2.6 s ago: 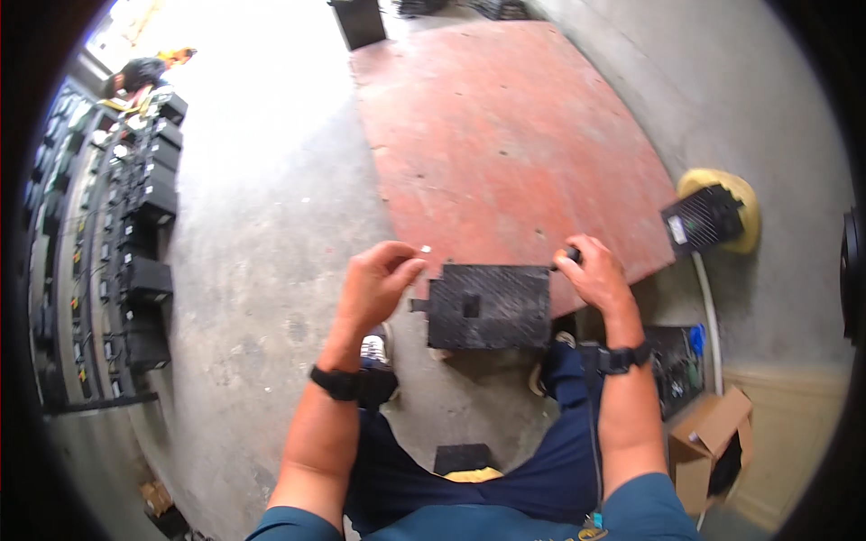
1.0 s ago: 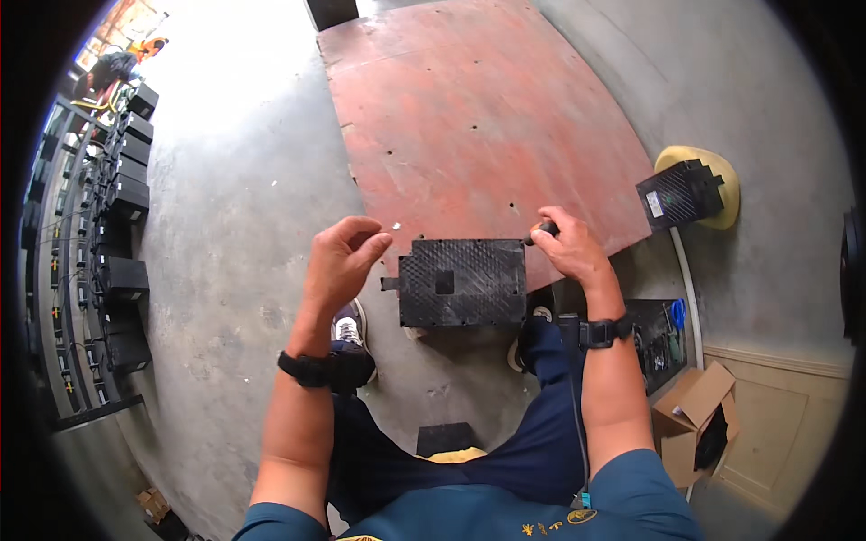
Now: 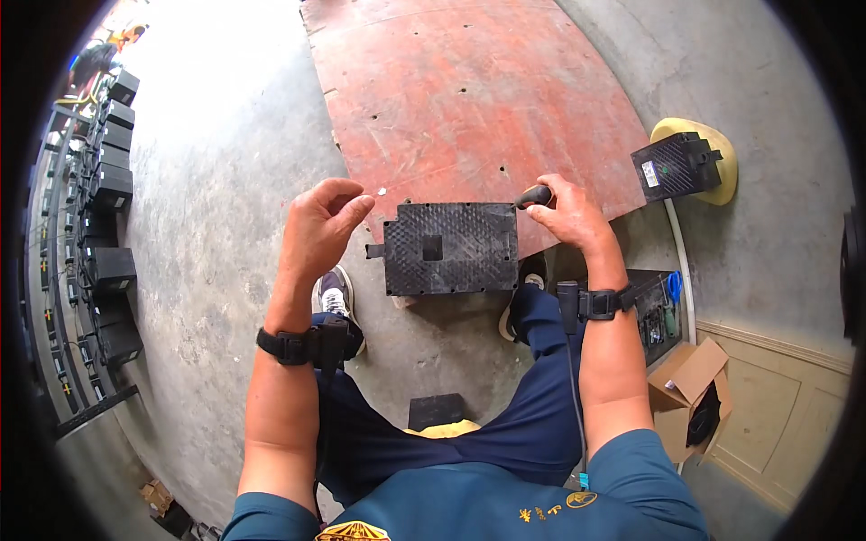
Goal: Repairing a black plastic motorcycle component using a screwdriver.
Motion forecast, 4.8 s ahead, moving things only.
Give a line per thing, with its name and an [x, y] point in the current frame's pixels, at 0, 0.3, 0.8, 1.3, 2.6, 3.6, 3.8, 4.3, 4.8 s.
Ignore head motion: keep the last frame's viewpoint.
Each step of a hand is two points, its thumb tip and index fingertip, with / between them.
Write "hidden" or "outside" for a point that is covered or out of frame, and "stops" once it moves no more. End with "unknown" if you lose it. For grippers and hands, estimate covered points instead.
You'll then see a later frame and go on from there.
left hand: [369, 197]/[362, 194] [370, 198]/[363, 193] [369, 199]/[362, 194] [356, 200]/[353, 194] [364, 199]/[357, 190] [369, 200]/[361, 193] [369, 200]/[362, 193] [443, 202]/[433, 192] [553, 210]/[549, 189]
right hand: [536, 209]/[544, 181] [532, 203]/[539, 173] [537, 212]/[539, 182] [529, 201]/[536, 185] [531, 196]/[535, 181] [530, 201]/[538, 182] [528, 203]/[536, 184] [542, 202]/[539, 177] [544, 183]/[549, 159]

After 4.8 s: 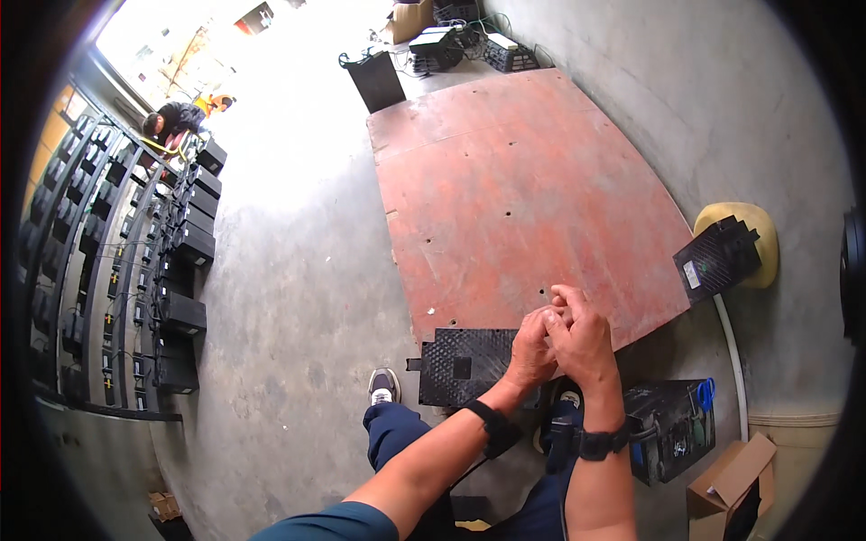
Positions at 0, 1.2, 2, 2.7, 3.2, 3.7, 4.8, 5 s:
left hand: [573, 336]/[570, 315] [577, 334]/[575, 333] [554, 318]/[554, 316] [559, 316]/[558, 304] [563, 329]/[562, 322] stops
right hand: [553, 314]/[560, 291] [550, 317]/[553, 297] [541, 319]/[544, 301] [551, 320]/[554, 300] stops

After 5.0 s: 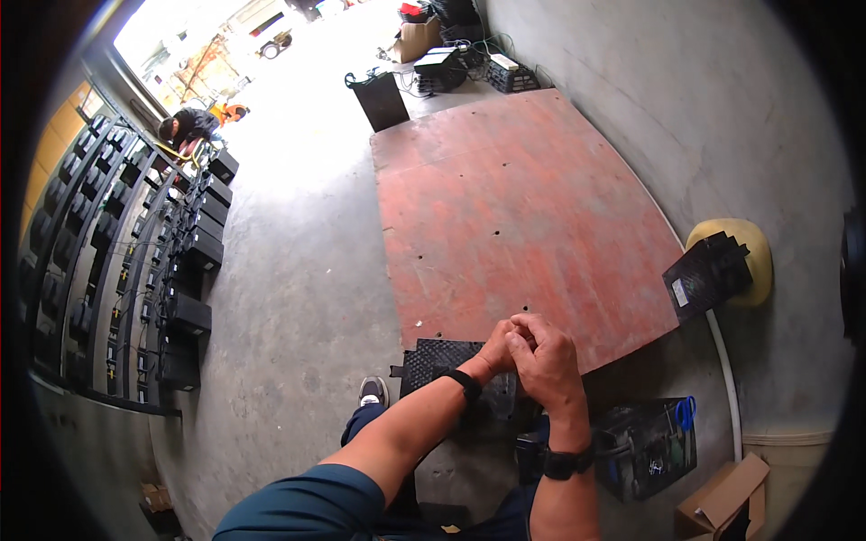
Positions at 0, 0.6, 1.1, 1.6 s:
left hand: [540, 346]/[539, 336] [532, 354]/[534, 347] [516, 356]/[525, 335] [447, 389]/[444, 371]

